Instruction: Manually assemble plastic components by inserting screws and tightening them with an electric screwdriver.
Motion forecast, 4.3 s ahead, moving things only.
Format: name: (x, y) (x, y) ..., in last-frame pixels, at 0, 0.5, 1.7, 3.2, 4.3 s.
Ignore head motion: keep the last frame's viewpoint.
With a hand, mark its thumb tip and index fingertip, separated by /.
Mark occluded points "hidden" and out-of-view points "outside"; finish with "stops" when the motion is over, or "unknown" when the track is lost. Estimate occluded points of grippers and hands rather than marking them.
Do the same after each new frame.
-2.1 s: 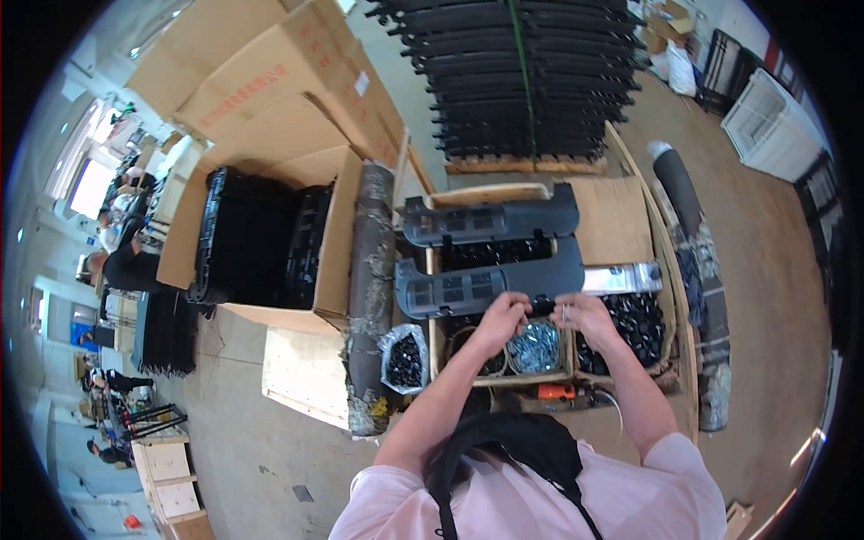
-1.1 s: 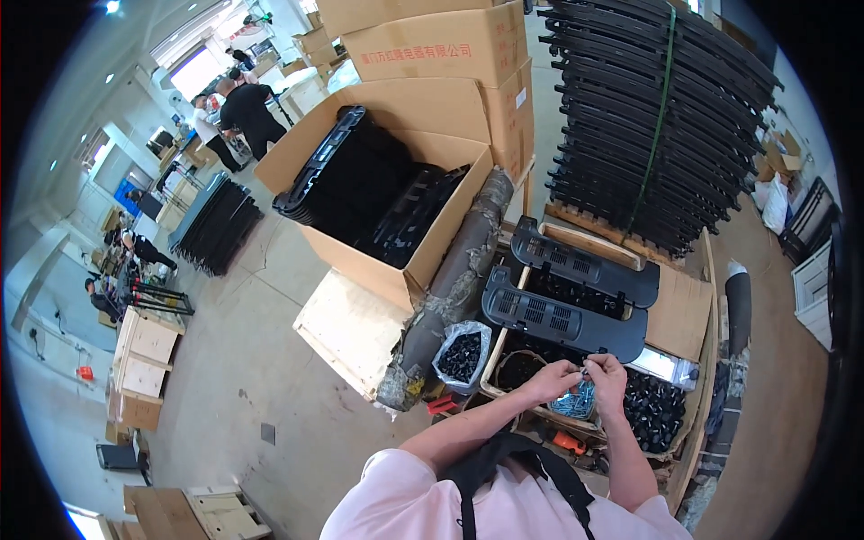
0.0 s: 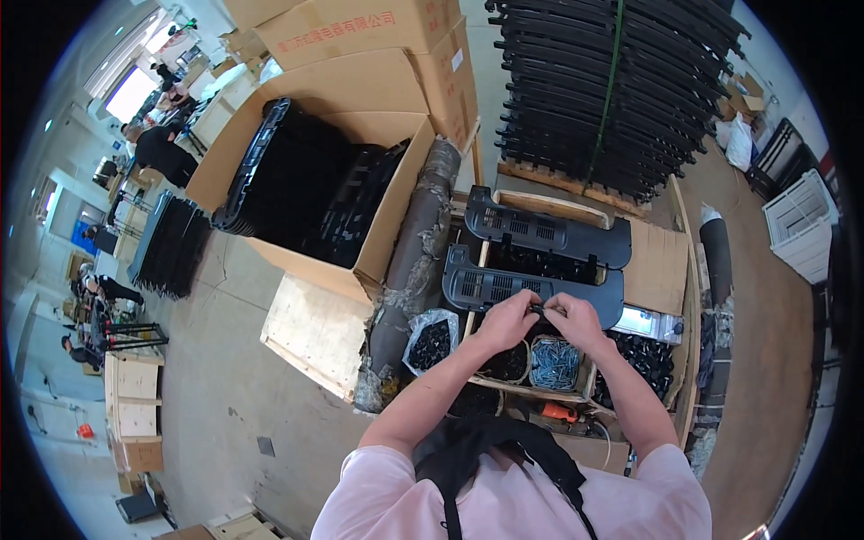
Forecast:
left hand: (537, 317)/(535, 302) (510, 253)/(512, 239) (510, 256)/(520, 259) (577, 300)/(579, 294) (585, 271)/(589, 258)
right hand: (550, 311)/(552, 308) (523, 249)/(525, 247) (550, 251)/(547, 249) (591, 297)/(588, 293) (600, 268)/(601, 266)

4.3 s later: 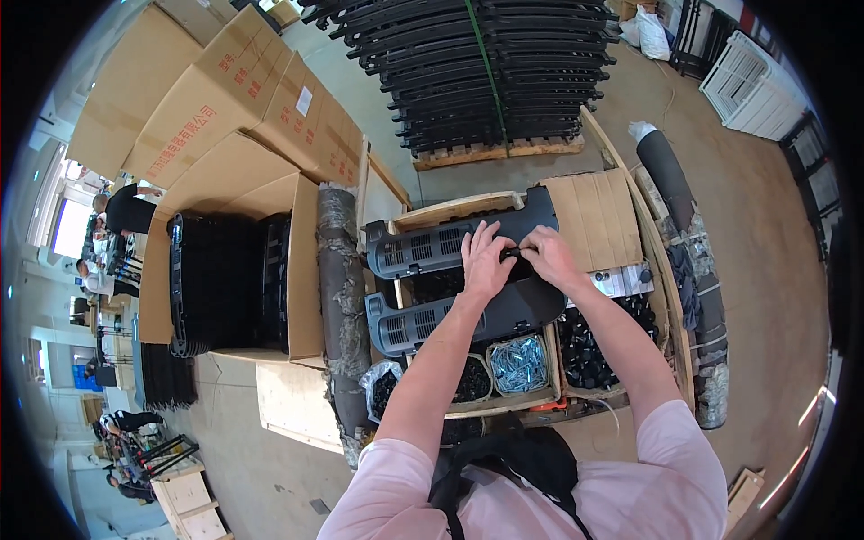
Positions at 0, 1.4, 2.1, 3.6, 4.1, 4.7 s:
orange power screwdriver: (551, 404) (551, 404) (551, 404) hidden hidden (571, 412)
left hand: (512, 262)/(511, 247) (438, 376)/(443, 371) (450, 346)/(459, 344) (453, 360)/(458, 357) (476, 347)/(483, 346) (477, 350)/(485, 353)
right hand: (527, 253)/(528, 249) (474, 381)/(461, 379) (480, 366)/(480, 361) (543, 380)/(538, 388) (551, 383)/(545, 387) (572, 392)/(566, 389)

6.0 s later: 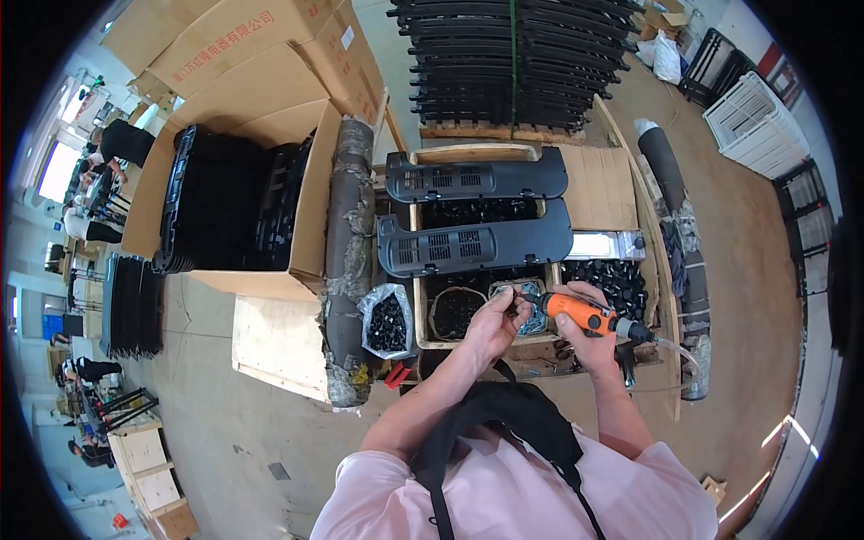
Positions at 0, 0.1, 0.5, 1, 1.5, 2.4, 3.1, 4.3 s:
orange power screwdriver: (581, 313) (590, 313) (600, 300) (594, 265) (571, 251) (588, 259) (587, 284) (582, 288)
left hand: (506, 288)/(517, 292) (513, 288)/(525, 290) (522, 281)/(542, 288) (522, 263)/(525, 274) (522, 262)/(524, 274) (521, 267)/(523, 281) (515, 287)/(524, 294) (517, 282)/(526, 287)
right hand: (559, 321)/(572, 286) (567, 316)/(580, 286) (580, 302)/(593, 275) (574, 267)/(585, 245) (553, 260)/(558, 242) (568, 268)/(574, 238) (571, 288)/(576, 261) (567, 291)/(574, 267)

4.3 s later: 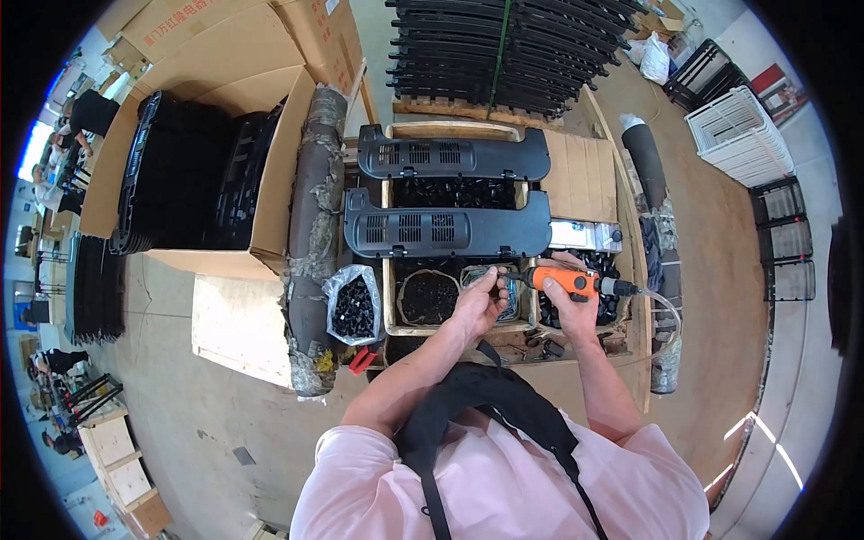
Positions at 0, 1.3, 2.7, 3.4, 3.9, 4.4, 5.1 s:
orange power screwdriver: (566, 281) (526, 241) (533, 248) (495, 263) (464, 242) (439, 242) (439, 229)
left hand: (492, 268)/(502, 273) (473, 244)/(482, 261) (442, 271)/(459, 278) (424, 265)/(445, 263) (400, 251)/(438, 262) (405, 245)/(435, 260) (409, 242)/(437, 258)
right hand: (548, 282)/(556, 257) (509, 254)/(514, 227) (515, 252)/(523, 227) (476, 269)/(482, 240) (443, 249)/(450, 220) (422, 251)/(426, 223) (417, 245)/(418, 219)

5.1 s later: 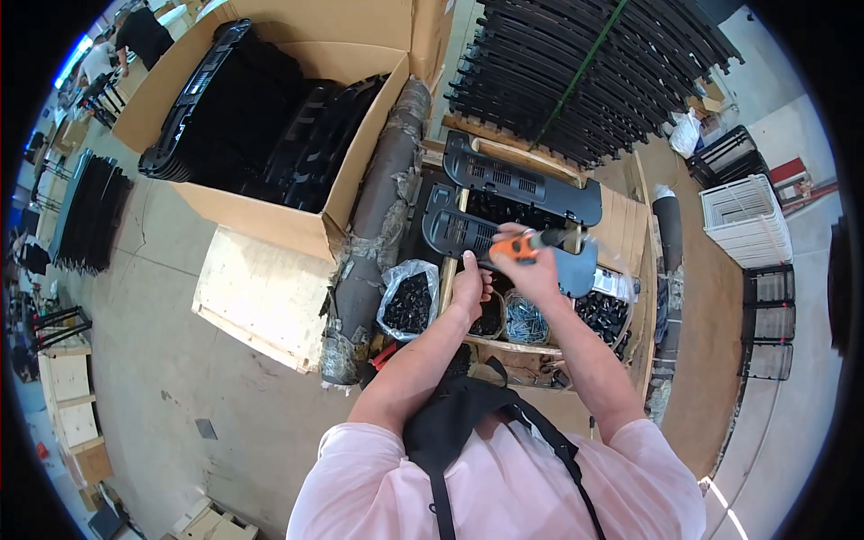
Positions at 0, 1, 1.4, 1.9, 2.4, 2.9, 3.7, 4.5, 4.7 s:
orange power screwdriver: (517, 247) (547, 273) (544, 275) (544, 272) (522, 253) (503, 249) (493, 249) (579, 290) (584, 303)
left hand: (464, 252)/(486, 273) (474, 283)/(483, 285) (470, 277)/(478, 279) (469, 274)/(480, 274) (466, 269)/(483, 276) (475, 258)/(487, 273) (477, 258)/(488, 273) (489, 294)/(493, 300) (494, 287)/(500, 290)
right hand: (495, 256)/(498, 234) (532, 277)/(536, 251) (529, 280)/(532, 255) (527, 275)/(532, 249) (501, 259)/(508, 232) (486, 257)/(491, 228) (473, 259)/(474, 237) (566, 289)/(573, 266) (570, 302)/(578, 280)

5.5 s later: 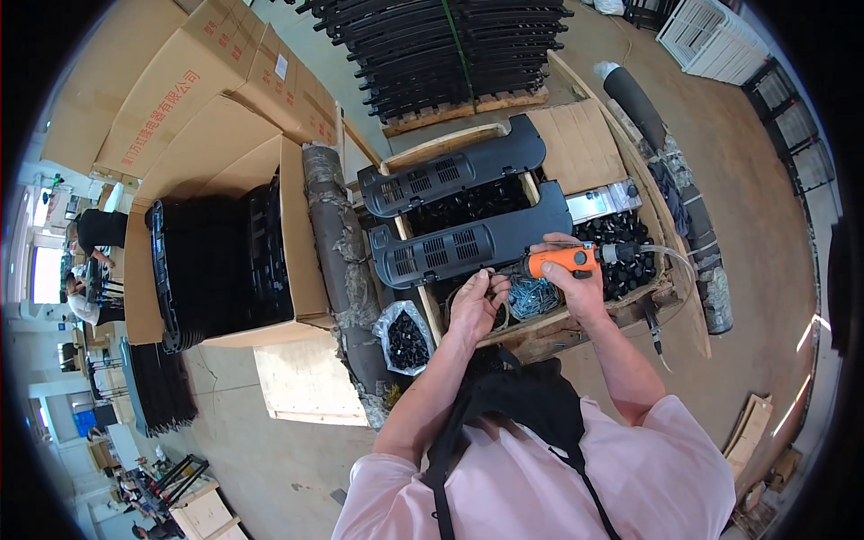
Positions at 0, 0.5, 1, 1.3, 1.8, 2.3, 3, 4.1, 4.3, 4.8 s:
dark grey vented plastic panel: (454, 171) (454, 171) (454, 174) (455, 174) (477, 238) (491, 313) (494, 312) (489, 271) (491, 279) (489, 279)
orange power screwdriver: (563, 261) (570, 253) (630, 246) (650, 279) (679, 277) (673, 252) (697, 260) (655, 256) (637, 267) (612, 282)
left hand: (482, 271)/(492, 273) (486, 263)/(498, 262) (460, 197)/(471, 211) (446, 182)/(457, 193) (457, 260)/(464, 275) (482, 334)/(490, 350) (481, 333)/(487, 348) (479, 291)/(485, 301) (478, 298)/(485, 307) (537, 289)/(536, 302)
right hand: (547, 267)/(548, 238) (555, 258)/(556, 230) (619, 245)/(621, 219) (643, 276)/(645, 251) (676, 274)/(670, 246) (672, 251)/(659, 222) (696, 258)/(686, 232) (647, 258)/(644, 231) (625, 271)/(624, 243) (596, 291)/(598, 262)

